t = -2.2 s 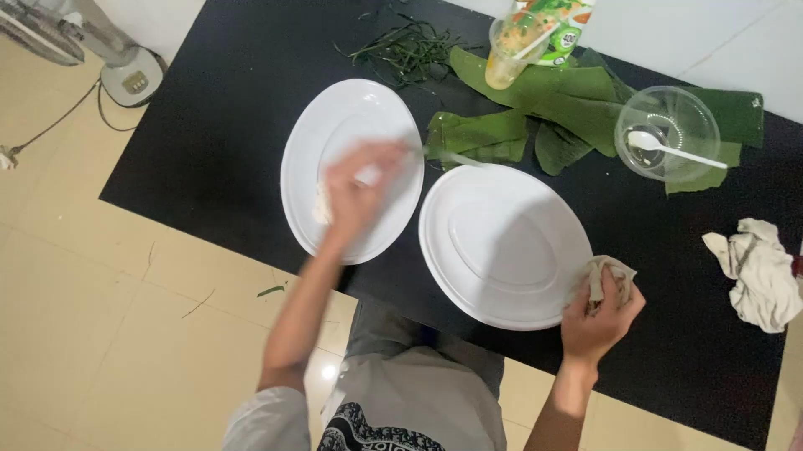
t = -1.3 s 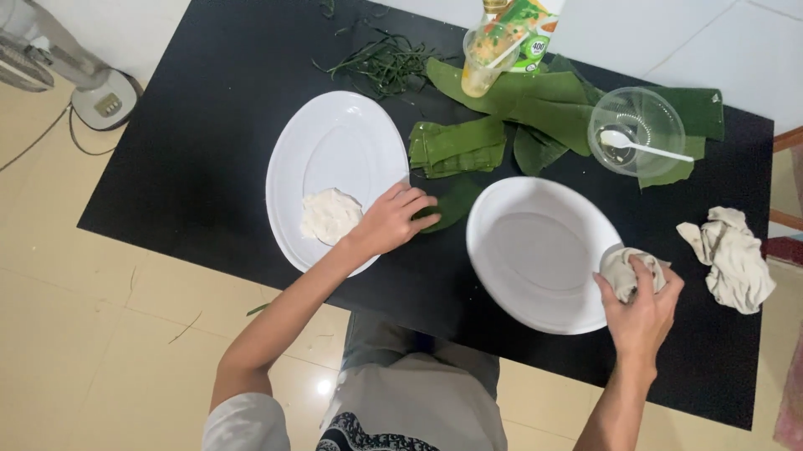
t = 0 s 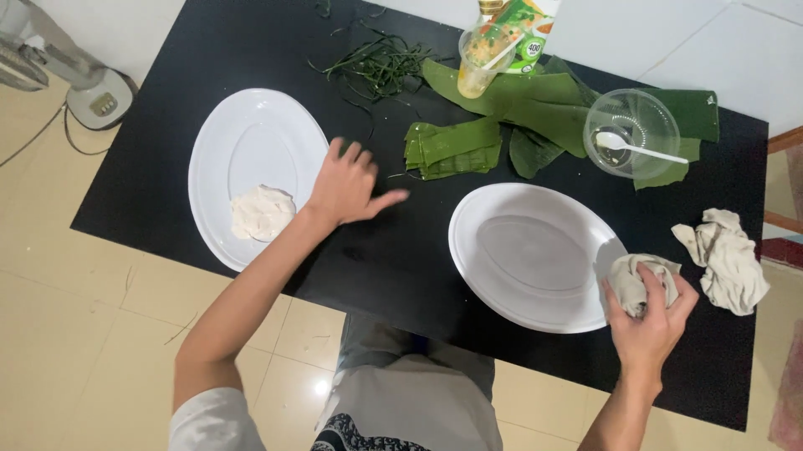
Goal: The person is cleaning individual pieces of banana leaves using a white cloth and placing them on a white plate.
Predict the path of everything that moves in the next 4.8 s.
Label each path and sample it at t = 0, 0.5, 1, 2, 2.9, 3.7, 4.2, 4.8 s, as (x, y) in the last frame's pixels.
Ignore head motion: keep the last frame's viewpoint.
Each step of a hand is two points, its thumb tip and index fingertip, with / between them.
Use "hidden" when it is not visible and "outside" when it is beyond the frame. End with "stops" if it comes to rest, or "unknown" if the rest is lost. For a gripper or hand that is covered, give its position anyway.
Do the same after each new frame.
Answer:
small crumpled white cloth: (642, 281) (624, 278) (653, 285) (540, 249) (616, 255) (640, 291) (606, 275) (491, 234)
plain white oval plate: (538, 257) (543, 258) (543, 257) (526, 244) (521, 245) (531, 233) (508, 228) (501, 229)
green banana leaf strip: hidden (467, 134) (575, 225) (548, 245) (545, 248) (552, 234) (518, 241) (526, 245)
left hand: (407, 195)/(361, 178) (438, 157)/(431, 139) (558, 221)/(562, 215) (501, 285)/(501, 245) (505, 281)/(499, 245) (538, 231)/(532, 233) (482, 235)/(487, 235) (469, 243)/(468, 247)
right hand: (604, 284)/(640, 270) (594, 281)/(626, 264) (630, 276)/(667, 276) (527, 259)/(527, 245) (607, 268)/(609, 245) (638, 282)/(648, 274) (586, 282)/(592, 258) (482, 250)/(476, 228)

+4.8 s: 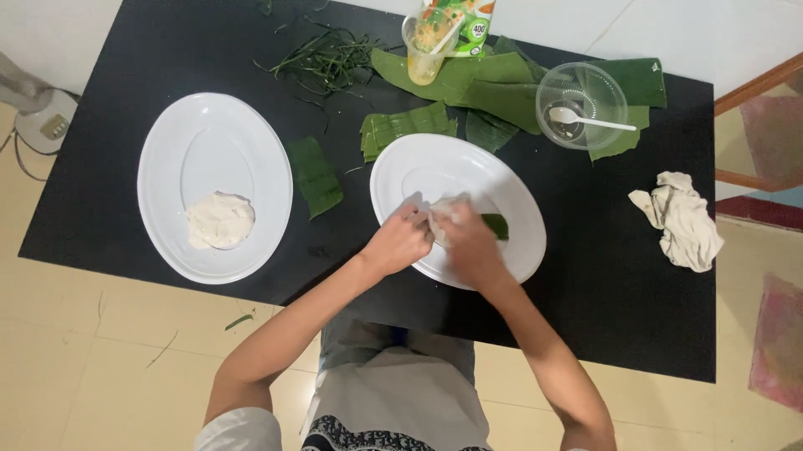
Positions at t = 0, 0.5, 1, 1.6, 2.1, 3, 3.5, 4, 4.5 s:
small crumpled white cloth: (448, 219) (522, 213) (528, 213) (538, 212) (526, 216) (535, 221) (520, 235) (514, 242) (512, 245)
green banana leaf strip: (477, 225) (464, 226) (315, 152) (316, 170) (323, 175) (306, 143) (300, 155) (294, 165) (292, 165)
left hand: (425, 230)/(424, 235) (422, 227)/(420, 234) (328, 186)/(329, 192) (329, 222)/(335, 216) (322, 123)/(304, 113) (349, 216)/(344, 177) (323, 184)/(316, 193) (316, 202)/(317, 202) (314, 207)/(316, 215)
right hand: (442, 236)/(433, 214) (508, 222)/(507, 206) (511, 226)/(510, 202) (523, 223)/(520, 199) (513, 231)/(507, 205) (529, 231)/(521, 206) (512, 246)/(506, 220) (509, 252)/(501, 226) (509, 259)/(498, 231)

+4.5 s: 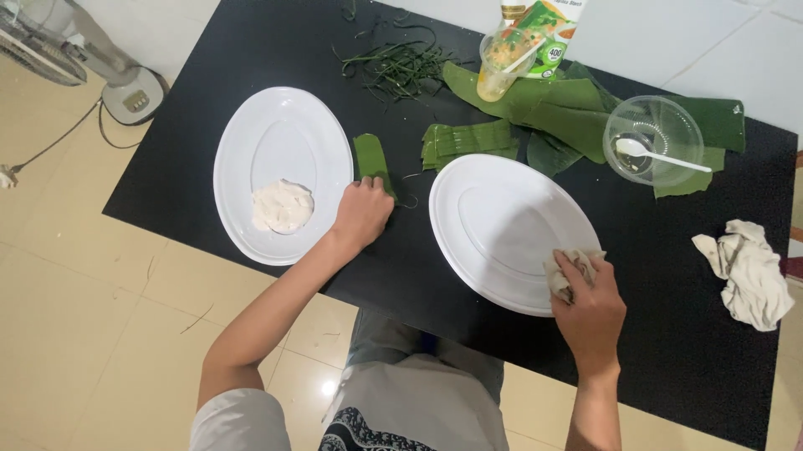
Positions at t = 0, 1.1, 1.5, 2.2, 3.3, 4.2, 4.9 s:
small crumpled white cloth: (571, 272) (542, 268) (564, 269) (588, 268) (612, 262) (541, 253) (557, 278)
plain white oval plate: (514, 234) (517, 233) (542, 243) (527, 252) (526, 255) stops
green banana leaf strip: (373, 165) (413, 163) (413, 163) (413, 163) (413, 163) (413, 163) hidden
green banana leaf strip: hidden hidden (475, 141) (529, 231) (520, 246) (501, 253) (393, 153)
left hand: (372, 207)/(374, 214) (408, 174)/(402, 161) (442, 147)/(433, 143) (486, 236)/(493, 234) (480, 246)/(475, 247) (482, 234)/(476, 233) (402, 161)/(403, 157)
right hand: (565, 286)/(558, 256) (527, 284)/(523, 259) (556, 293)/(543, 271) (588, 295)/(569, 270) (606, 280)/(601, 246) (536, 262)/(537, 238) (542, 289)/(542, 262)

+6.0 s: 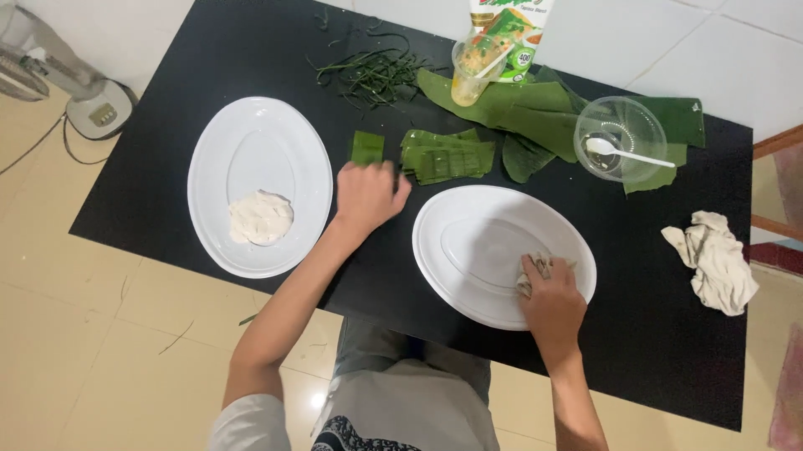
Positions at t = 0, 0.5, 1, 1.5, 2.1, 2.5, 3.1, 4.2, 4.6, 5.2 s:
small crumpled white cloth: (541, 273) (542, 271) (545, 272) (543, 272) (546, 272) (545, 274) (545, 274) (504, 241) (587, 260) (506, 255)
short banana leaf strip: hidden hidden hidden hidden hidden (453, 160) (451, 160) (485, 231) (501, 252) (473, 256)
left hand: (399, 180)/(387, 182) (435, 169)/(420, 138) (431, 165)/(424, 154) (433, 154)/(421, 155) (430, 153)/(422, 154) (432, 149)/(428, 155) (442, 161)/(440, 146) (470, 258)/(478, 253) (473, 255)/(477, 255) (464, 253)/(476, 229)
right hand: (531, 285)/(527, 262) (532, 287)/(527, 259) (537, 284)/(530, 260) (538, 288)/(532, 259) (536, 289)/(533, 261) (536, 290)/(534, 261) (532, 290)/(535, 259) (496, 259)/(488, 237) (579, 279)/(571, 244) (497, 279)/(491, 243)

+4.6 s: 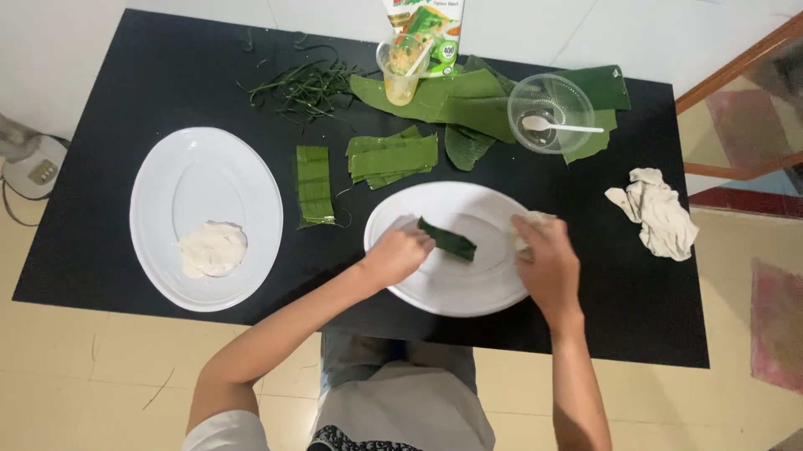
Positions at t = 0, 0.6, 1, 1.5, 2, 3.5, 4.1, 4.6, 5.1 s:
small crumpled white cloth: (529, 232) (454, 241) (489, 246) (489, 245) (490, 246) (498, 244) (498, 244) (456, 226) (487, 240)
short banana leaf strip: (447, 239) (425, 248) (434, 250) (321, 133) (303, 170) hidden (312, 171) stops
long banana leaf strip: hidden hidden hidden hidden hidden (398, 152) (465, 198) (426, 238) (444, 238)
left hand: (425, 247)/(430, 247) (419, 247)/(427, 221) (414, 249)/(421, 224) (294, 152)/(301, 145) (318, 199)/(320, 201) (369, 158)/(367, 149) (431, 191)/(432, 185) (413, 238)/(411, 239) (411, 247)/(413, 241)
right hand: (526, 251)/(512, 220) (452, 266)/(438, 232) (483, 261)/(477, 234) (481, 259)/(486, 231) (480, 259)/(483, 231) (487, 264)/(490, 230) (492, 263)/(490, 228) (453, 247)/(446, 216) (478, 256)/(473, 229)

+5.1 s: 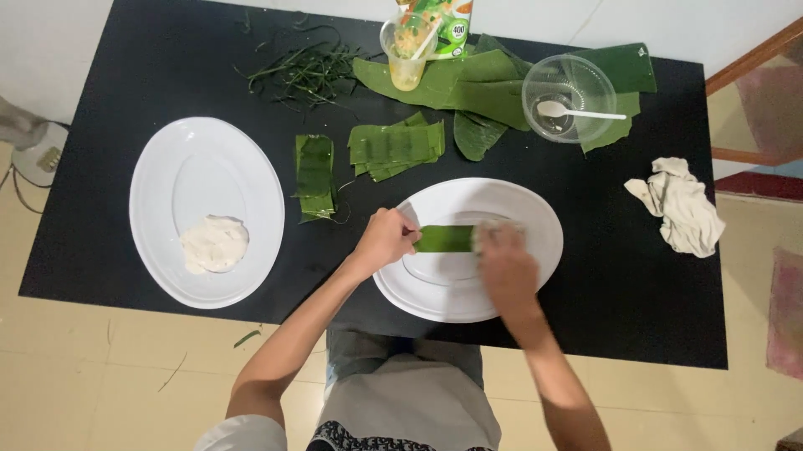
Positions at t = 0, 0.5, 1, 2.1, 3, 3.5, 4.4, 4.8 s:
small crumpled white cloth: (497, 239) (584, 239) (436, 249) (508, 239) (508, 240) (511, 246) (506, 250) (504, 251)
plain white oval plate: (468, 249) (468, 249) (465, 242) (492, 247) stops
long banana leaf strip: (452, 238) (491, 240) (485, 255) (304, 148) (301, 161) stops
green banana leaf strip: hidden hidden hidden hidden (379, 145) (399, 145) (392, 135) (408, 134)
left hand: (417, 246)/(419, 239) (433, 261)/(439, 261) (423, 254)/(420, 259) (304, 188)/(309, 192) (306, 219)/(305, 204) (373, 160)/(359, 137) (369, 127)/(370, 112) (397, 120)/(395, 123)
right hand: (487, 256)/(482, 227) (572, 246)/(581, 215) (437, 265)/(421, 234) (504, 246)/(497, 231) (507, 257)/(500, 229) (503, 264)/(498, 231) (502, 269)/(495, 238) (501, 269)/(493, 238)

